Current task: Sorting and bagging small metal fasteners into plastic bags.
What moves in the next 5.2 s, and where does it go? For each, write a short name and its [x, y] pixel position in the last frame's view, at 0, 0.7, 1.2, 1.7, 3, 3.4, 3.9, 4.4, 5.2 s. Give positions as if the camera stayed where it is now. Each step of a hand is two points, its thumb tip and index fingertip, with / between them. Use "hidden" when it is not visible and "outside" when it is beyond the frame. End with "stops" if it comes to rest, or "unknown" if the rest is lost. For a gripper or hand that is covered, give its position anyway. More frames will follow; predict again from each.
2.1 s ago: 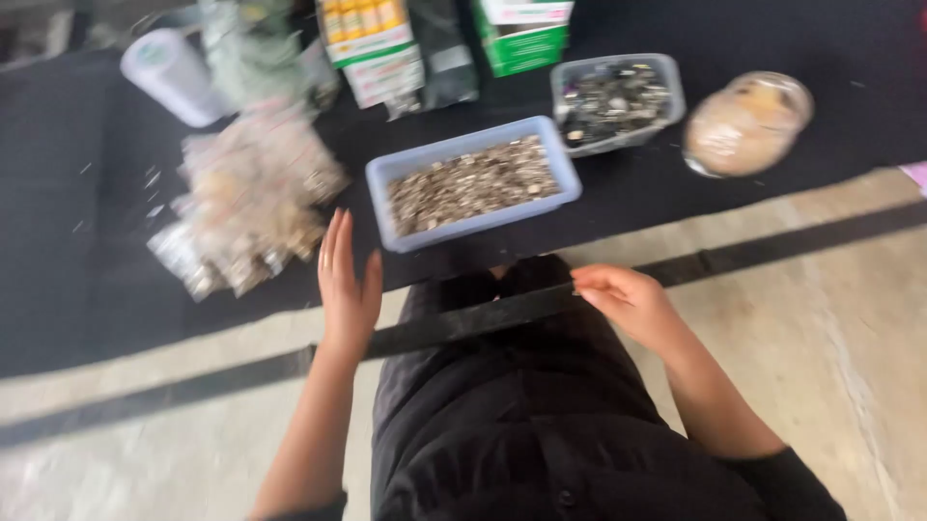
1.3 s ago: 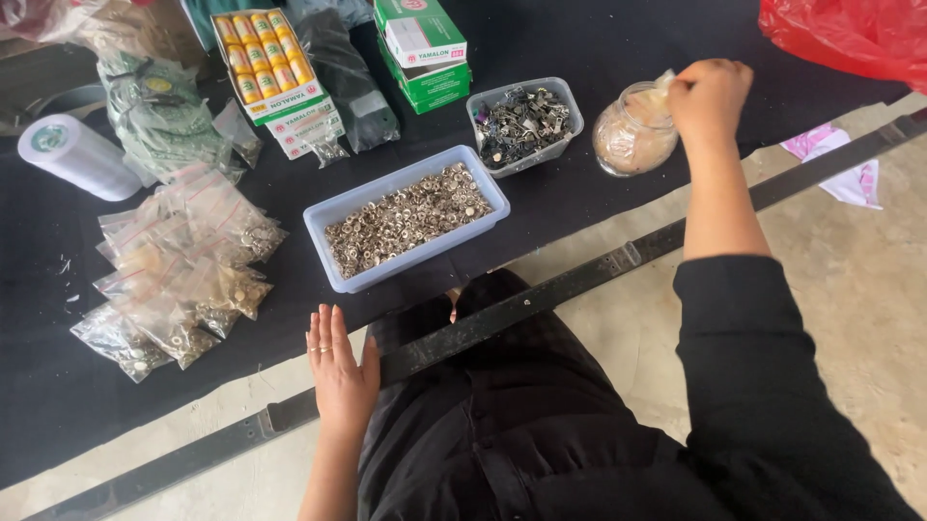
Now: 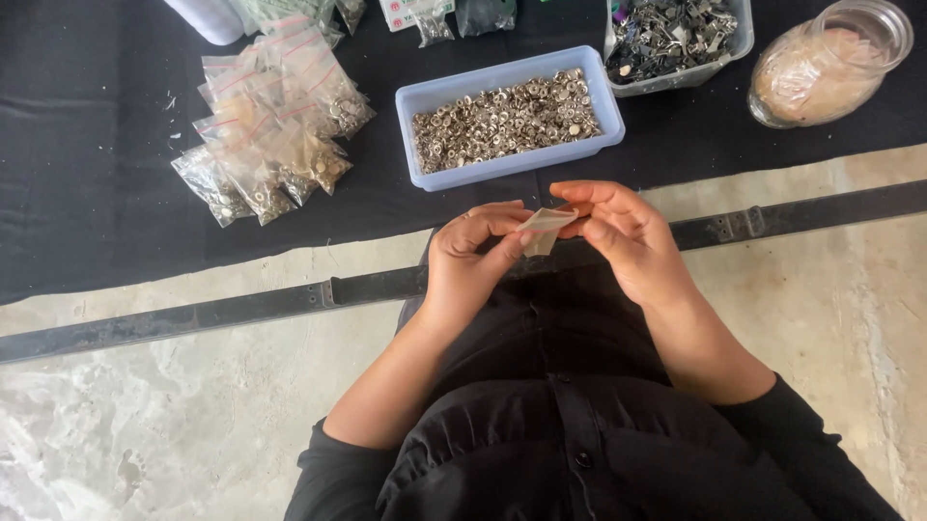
small clear zip bag: [543, 229] [532, 238] [538, 269] [523, 298] [467, 270] [430, 135] [474, 108] stops
handful of silver metal fasteners: hidden hidden hidden hidden hidden [526, 128] [542, 97] [537, 97] [503, 79]
left hand: [539, 236]/[530, 232] [538, 244]/[527, 237] [551, 280]/[550, 251] [538, 325]/[560, 285] [469, 271]/[492, 240] [433, 129]/[428, 93] [488, 121]/[478, 93] [491, 129]/[479, 92] [492, 121]/[481, 93]
right hand: [579, 223]/[564, 193] [558, 252]/[559, 230] [543, 291]/[529, 267] [534, 311]/[557, 324] [503, 161]/[509, 140] [522, 157]/[520, 134] [538, 99]/[530, 91] [538, 94]/[531, 82] [499, 88]/[492, 78]

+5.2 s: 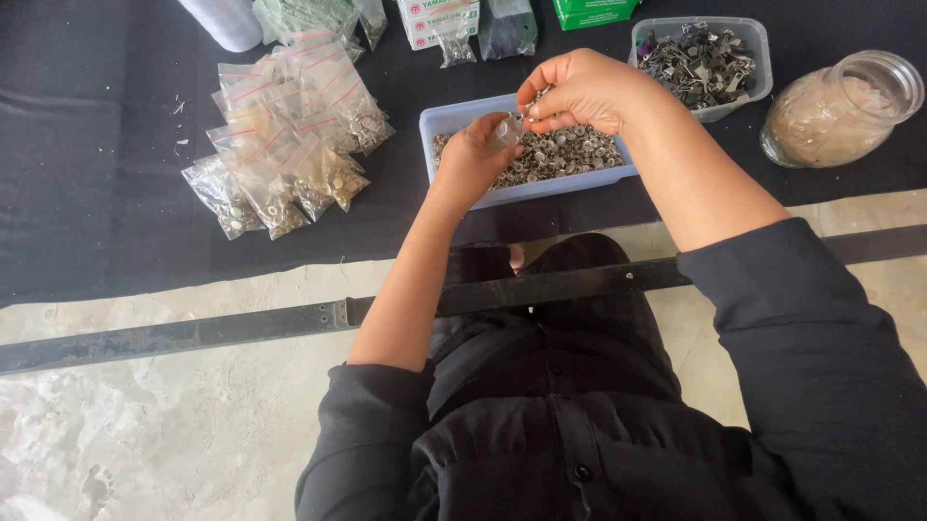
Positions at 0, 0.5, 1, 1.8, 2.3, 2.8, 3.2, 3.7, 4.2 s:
handful of silver metal fasteners: [533, 107] [532, 102] [532, 101] [525, 108] [516, 113] [513, 115] [512, 115] [509, 115] hidden
right hand: [529, 116]/[522, 105] [526, 113]/[514, 102] [519, 111]/[514, 102] [521, 115]/[509, 109] [519, 113]/[509, 109] [524, 112]/[506, 111] [520, 114]/[504, 109] [516, 119]/[500, 112] [517, 104]/[500, 101]

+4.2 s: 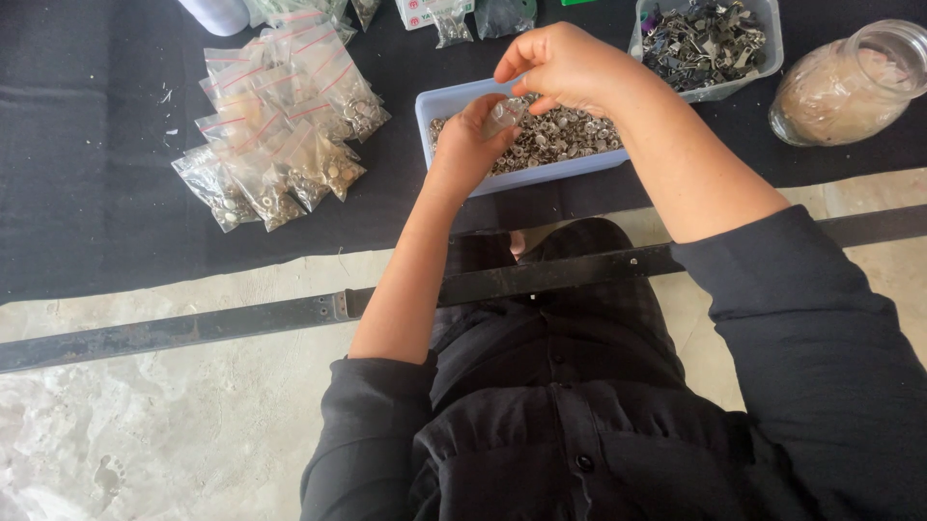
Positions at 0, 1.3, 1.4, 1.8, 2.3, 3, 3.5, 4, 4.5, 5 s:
handful of silver metal fasteners: hidden [568, 104] [565, 104] [563, 105] [530, 94] [526, 92] [522, 96] [520, 96] [516, 101] hidden
right hand: [516, 87]/[499, 84] [568, 93]/[559, 90] [567, 100]/[556, 88] [561, 104]/[554, 96] [529, 101]/[517, 96] [527, 106]/[508, 95] [528, 106]/[505, 99] [516, 104]/[500, 105] [519, 101]/[500, 103] [523, 98]/[500, 107]

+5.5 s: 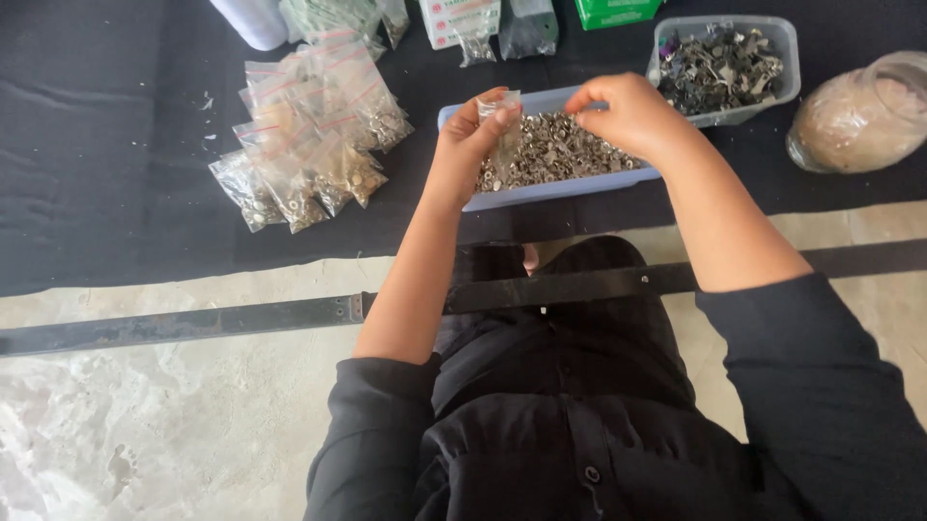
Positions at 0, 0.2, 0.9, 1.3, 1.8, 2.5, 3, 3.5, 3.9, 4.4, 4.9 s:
small clear zip bag: [501, 135] [496, 146] [563, 230] [572, 265] [565, 322] [416, 208] [367, 101] [375, 111] stops
small clear zip bag: hidden hidden hidden hidden hidden hidden hidden hidden hidden [914, 82] [896, 91]
left hand: [505, 112]/[509, 95] [468, 108]/[500, 85] [575, 267]/[583, 252] [575, 312]/[580, 301] [567, 350]/[592, 328] [405, 198]/[425, 195] [360, 106]/[347, 81] [478, 272]/[443, 215] [485, 268]/[450, 214] stops
right hand: [580, 117]/[567, 114] [584, 117]/[574, 108] [578, 214]/[590, 215] [588, 240]/[600, 244] [579, 310]/[592, 317] [650, 213]/[653, 199] [651, 223]/[651, 208] [660, 220]/[664, 207] outside outside outside

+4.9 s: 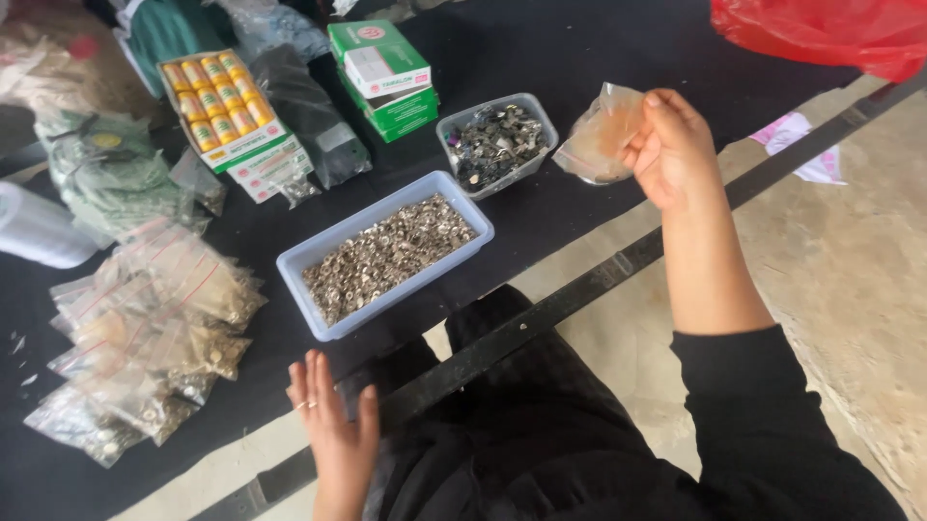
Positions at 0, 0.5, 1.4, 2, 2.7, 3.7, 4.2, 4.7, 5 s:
small clear zip bag: [601, 133] [454, 324] [444, 373] [455, 375] [458, 412] [430, 420] [411, 421] stops
left hand: [368, 392]/[322, 359] [472, 360]/[442, 304] [455, 374]/[446, 371] [453, 381]/[450, 378] [471, 422]/[481, 390] [451, 444]/[459, 399] [427, 434]/[440, 394] [424, 437]/[435, 386] [419, 442]/[429, 388]
right hand: [647, 99]/[647, 103] [463, 293]/[449, 296] [465, 376]/[456, 371] [468, 375]/[468, 370] [471, 439]/[470, 434] [457, 442]/[449, 439] [433, 418]/[428, 424] [373, 254]/[356, 255] [381, 274]/[381, 272]

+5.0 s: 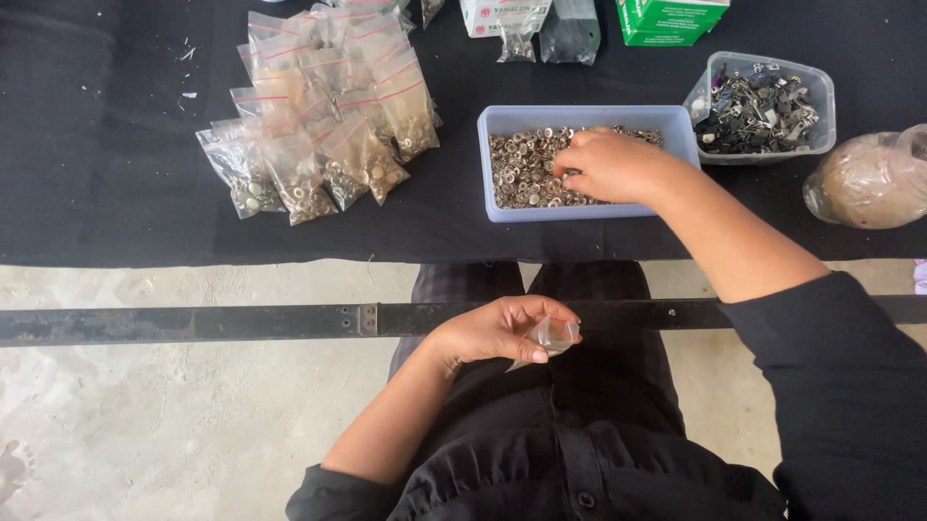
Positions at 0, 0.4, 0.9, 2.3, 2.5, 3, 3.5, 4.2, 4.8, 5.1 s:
small clear zip bag: [549, 339] [547, 339] [546, 186] [568, 147] stops
handful of silver metal fasteners: hidden [578, 179] [605, 174] [614, 115] [607, 114] [606, 121] [599, 124] [600, 122] [590, 130] [586, 133]
left hand: [549, 362]/[575, 319] [552, 361]/[578, 317] [571, 212]/[568, 148] [579, 171]/[565, 127] stops
right hand: [566, 182]/[561, 178] [576, 207]/[573, 186] [611, 196]/[593, 188] [604, 121]/[598, 110] [594, 129]/[587, 116] [597, 131]/[587, 125] [599, 132]/[579, 123] [594, 134]/[581, 129] [588, 136]/[579, 130] [596, 140]/[578, 127]

